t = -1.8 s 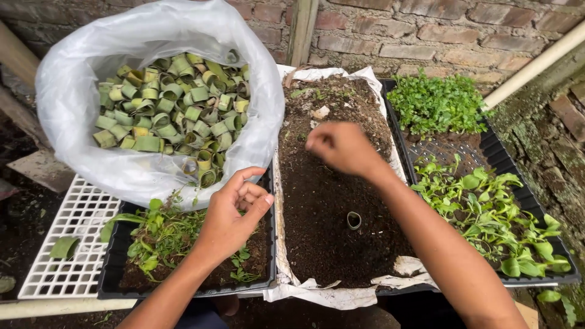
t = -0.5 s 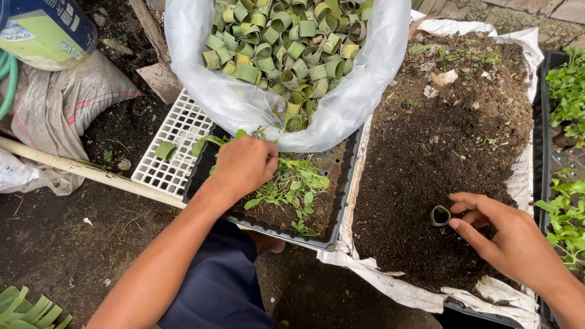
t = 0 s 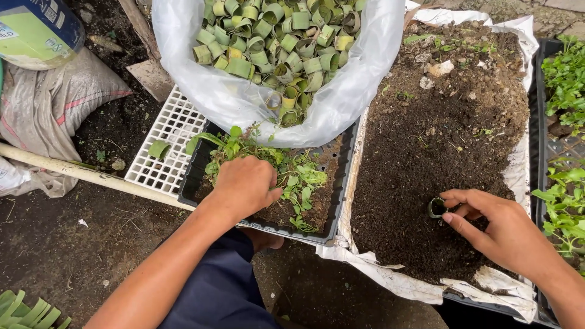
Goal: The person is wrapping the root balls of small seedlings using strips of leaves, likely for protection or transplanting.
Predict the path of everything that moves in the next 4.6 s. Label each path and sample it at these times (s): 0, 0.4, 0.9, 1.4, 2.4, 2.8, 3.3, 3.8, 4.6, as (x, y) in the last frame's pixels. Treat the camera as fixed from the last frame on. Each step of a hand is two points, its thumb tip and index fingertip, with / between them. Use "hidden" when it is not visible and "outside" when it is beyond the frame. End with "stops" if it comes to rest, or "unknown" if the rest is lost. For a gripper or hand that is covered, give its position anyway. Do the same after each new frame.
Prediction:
small rolled leaf ring pot: (438, 207) (438, 207) (438, 207) (438, 207) (438, 207) (438, 207) (438, 207) (426, 200) (405, 188)
small green seedling: hidden (279, 161) (313, 155) (315, 130) (314, 149) (314, 155) (355, 156) (405, 186) (395, 161)
left hand: (282, 191)/(267, 192) (278, 156)/(281, 160) (307, 150)/(312, 150) (299, 170)/(311, 155) (228, 148)/(220, 116) (252, 148)/(250, 117) (351, 184)/(356, 151) (410, 187)/(415, 183) (389, 158)/(399, 161)
right hand: (448, 221)/(441, 198) (441, 222)/(432, 203) (314, 172)/(312, 161) (330, 142)/(325, 143) (316, 151)/(310, 151) (337, 154)/(332, 152) (365, 166)/(362, 174) (413, 200)/(404, 203) (407, 195)/(397, 176)

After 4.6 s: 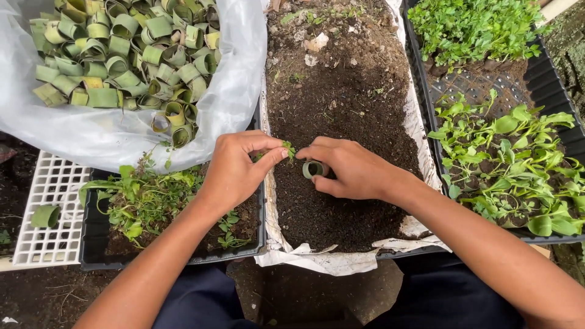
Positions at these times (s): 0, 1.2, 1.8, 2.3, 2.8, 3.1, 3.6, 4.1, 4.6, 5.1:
small rolled leaf ring pot: (314, 170) (301, 172) stops
small green seedling: (288, 150) (307, 161) (310, 158) (310, 160) (309, 161) (310, 161) (310, 159) (302, 149) (292, 161) (298, 157)
left hand: (281, 149)/(292, 149) (301, 160)/(307, 159) (300, 162)/(305, 164) (301, 163)/(307, 168) (297, 164)/(302, 173) (300, 165)/(301, 176) (300, 167)/(305, 170) (293, 165)/(294, 167) (284, 158)/(290, 158) (295, 164)/(294, 163)
right hand: (315, 177)/(303, 161) (322, 178)/(312, 146) (320, 224)/(311, 206) (314, 181)/(305, 167) (328, 184)/(314, 175) (336, 186)/(318, 177) (344, 180)/(331, 169) (344, 180)/(338, 164) (320, 203)/(321, 184) (318, 214)/(313, 212)

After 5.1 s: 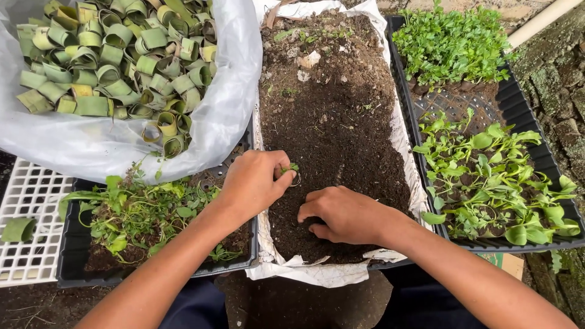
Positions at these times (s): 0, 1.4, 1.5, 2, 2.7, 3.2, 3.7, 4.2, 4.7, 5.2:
small rolled leaf ring pot: (293, 179) (293, 179) (293, 179) (287, 181) (293, 188) (312, 187) (330, 187) (461, 96) hidden hidden
small green seedling: (292, 168) (285, 168) (286, 167) (286, 168) (293, 174) (294, 177) (288, 182) (444, 87) hidden hidden
left hand: (288, 175)/(287, 175) (277, 171)/(279, 178) (276, 171)/(277, 179) (278, 172)/(283, 176) (281, 174)/(293, 171) (285, 179)/(296, 172) (290, 182)/(296, 172) (432, 97)/(440, 96) (417, 110)/(418, 112) (430, 99)/(434, 95)
right hand: (311, 225)/(306, 223) (291, 173)/(297, 171) (291, 175)/(296, 173) (291, 185)/(292, 167) (295, 181)/(285, 166) (293, 184)/(285, 172) (315, 200)/(303, 174) (441, 112)/(428, 100) (429, 123)/(425, 115) (440, 118)/(433, 117)

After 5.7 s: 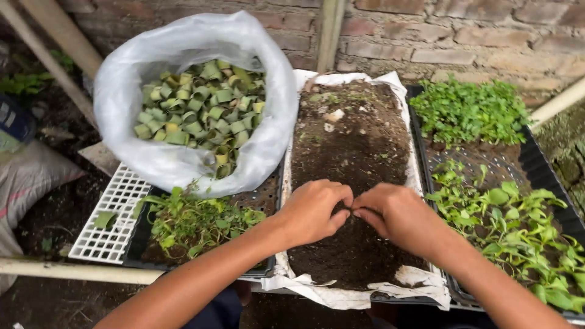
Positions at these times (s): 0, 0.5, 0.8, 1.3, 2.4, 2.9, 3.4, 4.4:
loose green leaf strip: hidden hidden hidden hidden (237, 71) (204, 69) hidden hidden
left hand: (345, 211)/(354, 210) (281, 186)/(286, 187) (227, 94)/(231, 89) (200, 81)/(199, 68) (229, 78)/(225, 76) (197, 54)/(189, 62) (199, 84)/(203, 83) (223, 90)/(224, 80)
right hand: (359, 213)/(362, 215) (352, 229)/(371, 240) (361, 239)/(370, 244) (365, 245)/(363, 240) (367, 247)/(363, 240) (362, 253)/(358, 241) (363, 256)/(357, 244) (357, 256)/(353, 242)

